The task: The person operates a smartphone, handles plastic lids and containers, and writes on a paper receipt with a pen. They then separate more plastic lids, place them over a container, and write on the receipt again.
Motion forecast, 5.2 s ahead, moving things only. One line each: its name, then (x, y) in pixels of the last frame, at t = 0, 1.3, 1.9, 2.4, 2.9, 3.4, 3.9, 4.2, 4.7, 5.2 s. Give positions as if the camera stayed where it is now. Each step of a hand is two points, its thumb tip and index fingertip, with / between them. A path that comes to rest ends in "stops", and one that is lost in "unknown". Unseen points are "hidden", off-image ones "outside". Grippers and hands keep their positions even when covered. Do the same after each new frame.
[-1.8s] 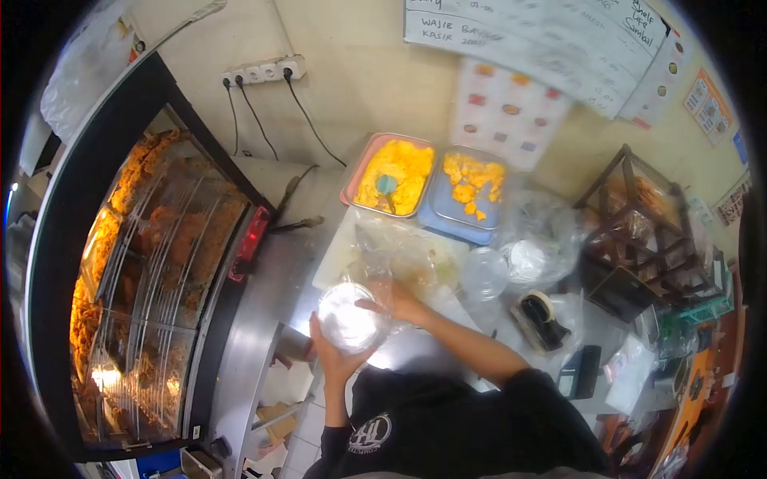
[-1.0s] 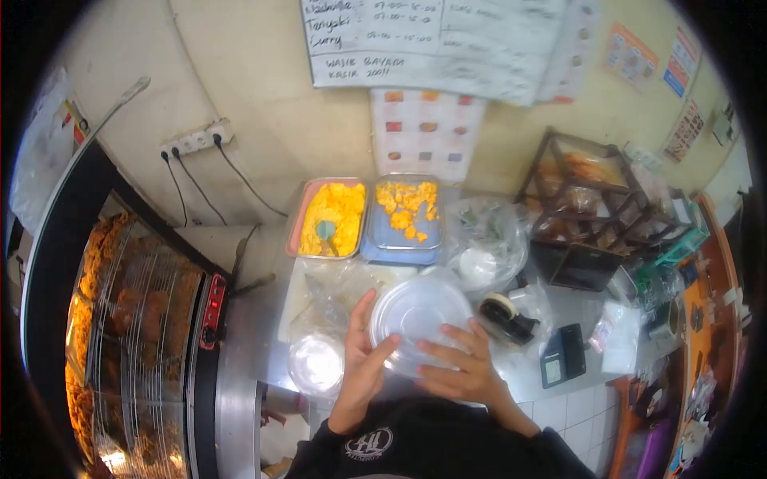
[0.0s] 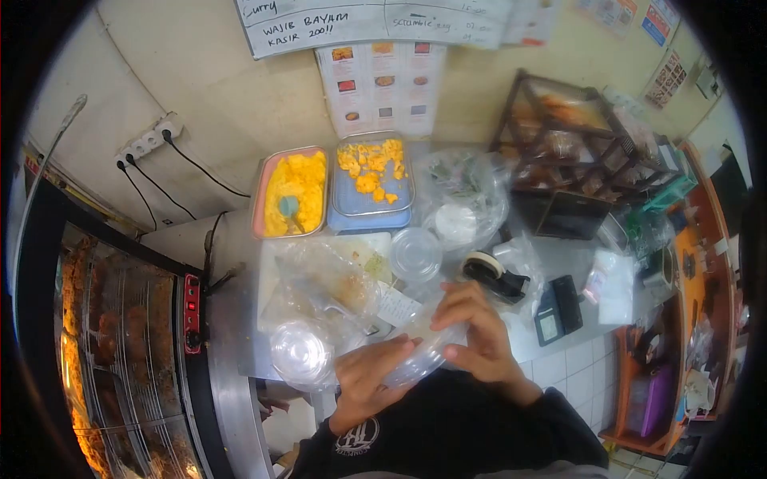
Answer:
stack of clear round plastic lids: (425, 345) (426, 350) (420, 347) (417, 347) (417, 349) (414, 348) (410, 348) (408, 350) (414, 351) (414, 349)
left hand: (419, 367)/(410, 339) (419, 373)/(428, 356) (418, 373)/(424, 358) (418, 368)/(421, 366) (421, 369)/(417, 358) (420, 370)/(416, 354) (413, 373)/(419, 362) (411, 376)/(418, 367) (414, 367)/(407, 351) (409, 374)/(380, 309)
right hand: (437, 354)/(434, 327) (454, 368)/(452, 343) (448, 356)/(447, 340) (445, 351)/(442, 339) (443, 352)/(438, 337) (441, 354)/(443, 347) (429, 364)/(447, 351) (429, 364)/(448, 353) (413, 378)/(415, 324) (428, 324)/(430, 300)

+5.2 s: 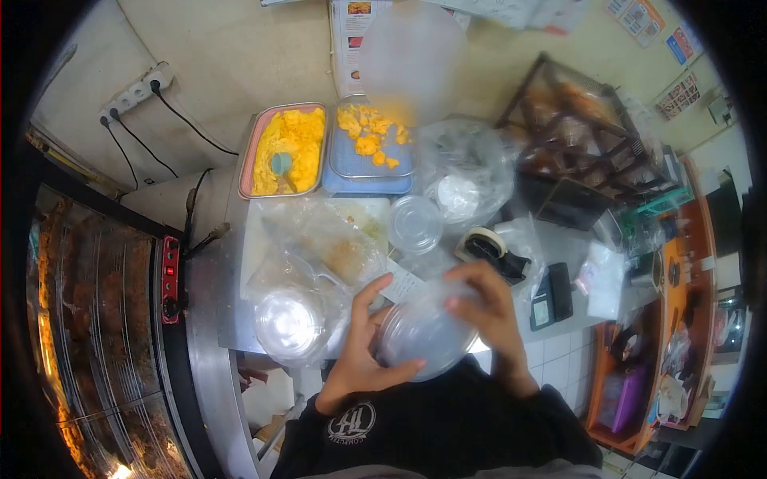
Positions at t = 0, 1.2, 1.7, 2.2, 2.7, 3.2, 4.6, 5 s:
stack of clear round plastic lids: (429, 331) (429, 326) (419, 311) (425, 300) (430, 311) (422, 311) (429, 220) (430, 220)
left hand: (422, 358)/(393, 283) (408, 343)/(395, 316) (369, 279)/(369, 278) (380, 273)/(393, 264) (415, 314)/(406, 273) (407, 315)/(399, 276) (418, 237)/(392, 215) (339, 303)/(340, 285)
right hand: (446, 303)/(449, 276) (436, 273)/(423, 274) (437, 286)/(416, 292) (458, 278)/(456, 276) (549, 280)/(540, 278) (565, 315)/(568, 312) (567, 315)/(562, 316) (571, 317)/(567, 318)

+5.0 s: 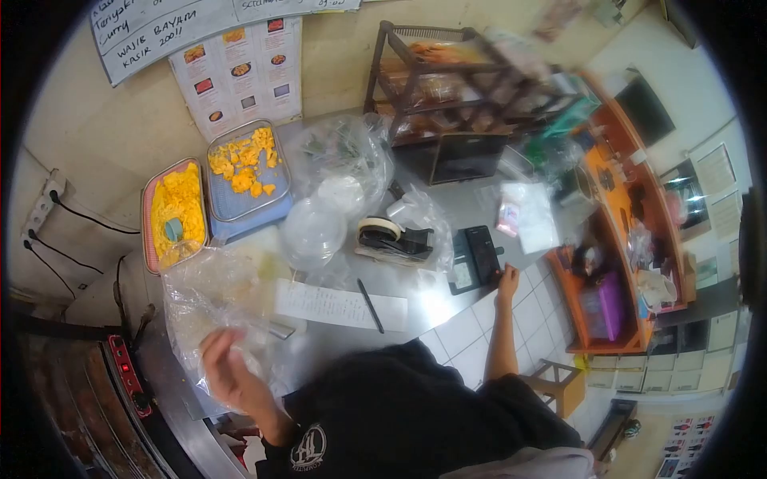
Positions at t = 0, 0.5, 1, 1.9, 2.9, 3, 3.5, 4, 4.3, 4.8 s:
stack of clear round plastic lids: hidden hidden (238, 381) (310, 236) (328, 350) stops
clear plastic bag of lids: (228, 341) (229, 347) (239, 371) (229, 349) stops
left hand: (232, 350)/(226, 333) (247, 383)/(192, 360) (207, 405)/(195, 389) (196, 373)/(174, 370) (333, 362)/(307, 356) (335, 365)/(306, 355) stops
right hand: (507, 263)/(503, 266) (302, 289)/(285, 275) (233, 381)/(222, 353) (357, 240)/(351, 211) (379, 355)/(348, 314) (373, 359)/(349, 317) unknown

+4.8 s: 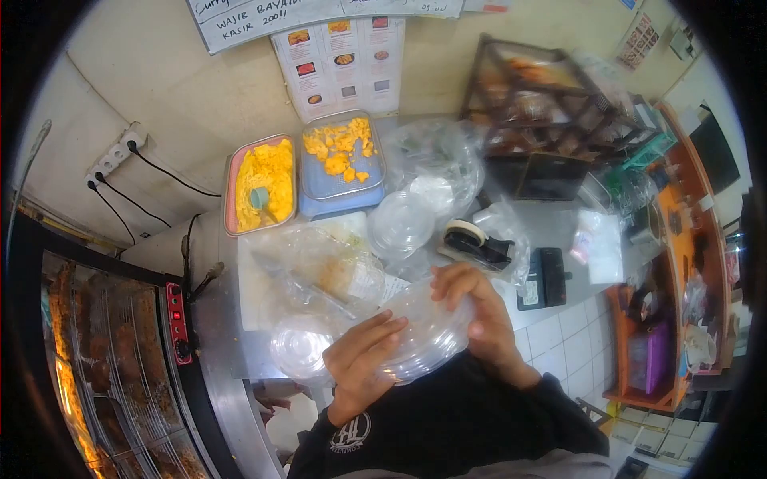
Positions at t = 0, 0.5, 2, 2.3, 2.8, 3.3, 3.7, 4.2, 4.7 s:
stack of clear round plastic lids: (417, 333) (412, 328) (411, 327) (418, 323) (426, 332) (429, 328) (425, 319) (424, 313) (410, 292)
left hand: (406, 350)/(395, 331) (404, 344)/(401, 343) (416, 354)/(388, 342) (412, 359)/(400, 347) (377, 309)/(389, 294) (374, 300)/(388, 286) (366, 299)/(385, 289) (363, 306)/(379, 296) (367, 300)/(391, 294)
right hand: (468, 334)/(449, 306) (462, 290)/(431, 286) (435, 315)/(430, 275) (447, 312)/(438, 271) (444, 281)/(427, 275) (455, 276)/(426, 277) (448, 274)/(419, 286) (442, 280)/(415, 294) (448, 275)/(417, 293)

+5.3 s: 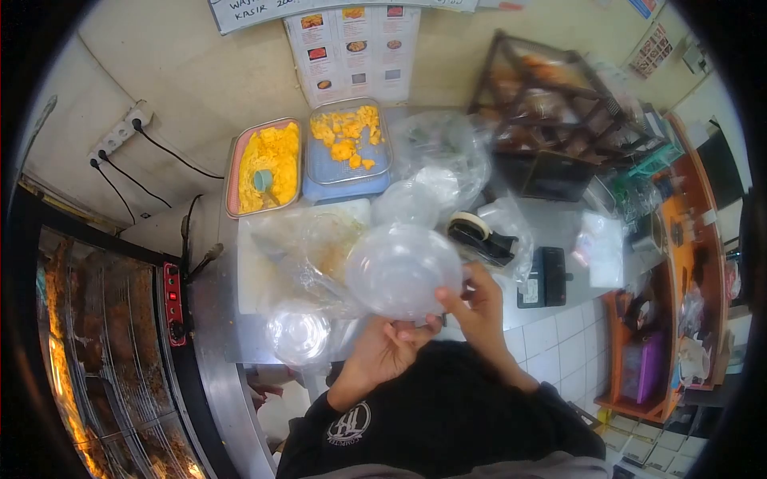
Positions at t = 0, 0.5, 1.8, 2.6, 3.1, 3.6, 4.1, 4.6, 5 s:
stack of clear round plastic lids: (404, 272) (423, 252) (375, 252) (414, 206) (408, 207) stops
stack of clear round plastic lids: hidden hidden hidden hidden hidden (296, 332) (348, 288) (413, 297) (418, 319)
clear plastic bag of lids: (309, 299) (309, 299) (309, 299) (309, 299) (309, 299) (308, 321) (310, 313) (313, 300) (313, 300)
left hand: (402, 303)/(436, 304) (391, 299)/(401, 282) (351, 272)/(356, 262) (411, 229)/(386, 206) (268, 326)/(242, 305) (316, 364)/(259, 327) (307, 344)/(258, 324) (414, 350)/(348, 264) (408, 334)/(408, 317)
right hand: (435, 295)/(447, 270) (446, 279)/(445, 259) (560, 292)/(572, 284) (569, 291)/(574, 286) (519, 223)/(519, 216) (313, 330)/(302, 308) (386, 295)/(386, 269) (456, 289)/(457, 246) (451, 339)/(439, 297)

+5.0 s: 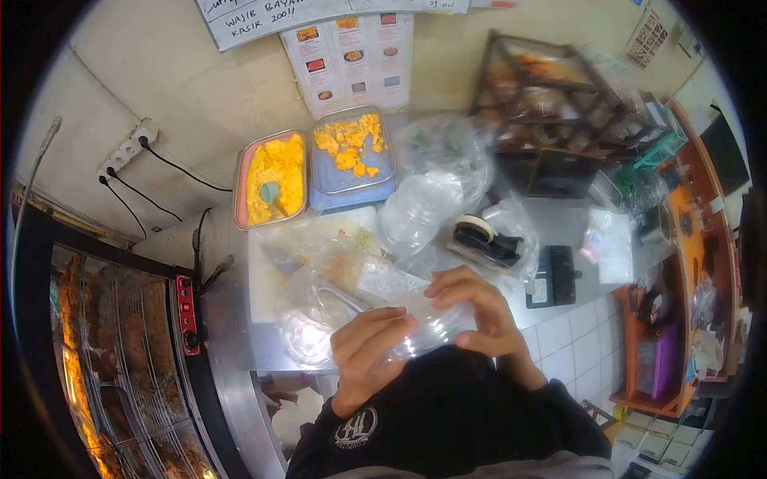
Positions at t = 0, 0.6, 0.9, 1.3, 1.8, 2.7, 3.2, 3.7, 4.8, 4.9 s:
stack of clear round plastic lids: (419, 323) (416, 322) (421, 323) (422, 325) (418, 320) (416, 338) (417, 339) (420, 341) (433, 323) (433, 321)
left hand: (411, 337)/(409, 321) (426, 355)/(439, 354) (431, 359)/(443, 359) (431, 360)/(444, 362) (433, 340)/(431, 328) (396, 379)/(377, 364) (403, 379)/(375, 368) (407, 384)/(379, 375) (396, 305)/(387, 301) (396, 302)/(387, 299)
right hand: (451, 342)/(438, 301) (450, 350)/(440, 317) (454, 350)/(448, 320) (458, 357)/(449, 328) (427, 348)/(427, 317) (480, 344)/(459, 337) (474, 356)/(458, 346) (487, 345)/(467, 349) (470, 281)/(459, 283) (470, 275)/(458, 279)

